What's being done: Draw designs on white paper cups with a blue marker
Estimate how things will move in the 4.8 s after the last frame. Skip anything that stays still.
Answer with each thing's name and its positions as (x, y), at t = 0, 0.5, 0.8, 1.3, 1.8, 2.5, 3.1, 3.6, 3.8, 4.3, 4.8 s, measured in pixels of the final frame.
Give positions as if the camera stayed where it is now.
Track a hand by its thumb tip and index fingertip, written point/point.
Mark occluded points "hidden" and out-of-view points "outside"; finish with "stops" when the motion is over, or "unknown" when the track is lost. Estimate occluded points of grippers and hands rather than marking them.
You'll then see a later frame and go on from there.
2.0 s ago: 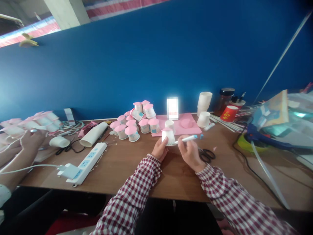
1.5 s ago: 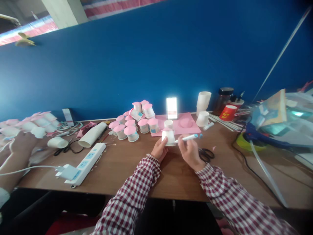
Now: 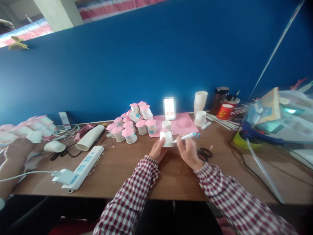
white paper cup with pink top: (166, 138) (165, 138) (165, 138) (166, 138) (166, 138) (165, 138) (165, 139) (165, 138) (165, 138) (163, 137) (160, 137)
white and blue marker: (185, 137) (183, 138) (183, 139) (184, 137) (185, 137) (183, 138) (182, 138) (184, 138) (184, 137) (186, 136) (173, 145)
left hand: (164, 137)/(170, 135) (165, 138)/(169, 135) (165, 138)/(169, 135) (166, 138)/(170, 135) (166, 139)/(170, 136) (166, 139)/(169, 134) (165, 138)/(168, 135) (165, 138)/(169, 134) (165, 138)/(169, 135) (161, 136)/(166, 136) (155, 136)/(164, 132)
right hand: (178, 138)/(178, 139) (177, 139)/(176, 140) (176, 139)/(176, 141) (178, 139)/(177, 139) (178, 138)/(177, 139) (177, 139)/(176, 141) (177, 139)/(176, 141) (178, 138)/(177, 139) (178, 138)/(177, 140) (181, 136)/(181, 141) (171, 141)/(167, 133)

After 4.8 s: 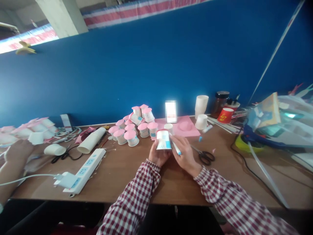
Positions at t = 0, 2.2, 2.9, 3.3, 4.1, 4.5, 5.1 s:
white and blue marker: (176, 148) hidden (178, 130) (180, 131) (177, 134) (178, 135) (180, 133)
left hand: (158, 139)/(167, 135) (157, 138)/(163, 134) (165, 139)/(166, 134) (163, 138)/(168, 133) (159, 137)/(164, 135) (162, 138)/(166, 134) (169, 143)/(158, 134)
right hand: (175, 144)/(170, 136) (179, 146)/(176, 150) (177, 138)/(175, 136) (178, 138)/(176, 137) (180, 140)/(178, 140) (180, 140)/(177, 139) (181, 138)/(178, 136)

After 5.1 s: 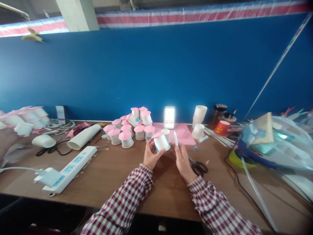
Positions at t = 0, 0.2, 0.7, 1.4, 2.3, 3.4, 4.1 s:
white and blue marker: (176, 140) (175, 141) (171, 141) (176, 147) (182, 151) (183, 147) (179, 149)
left hand: (164, 149)/(154, 138) (163, 149)/(154, 141) (162, 146)/(158, 140) (154, 143)/(162, 143) (158, 143)/(164, 143) stops
right hand: (176, 146)/(173, 144) (176, 146)/(173, 143) (172, 149)/(169, 147) (171, 150)/(171, 145) (178, 149)/(175, 145) (176, 144)/(175, 146) (172, 148)/(171, 149)

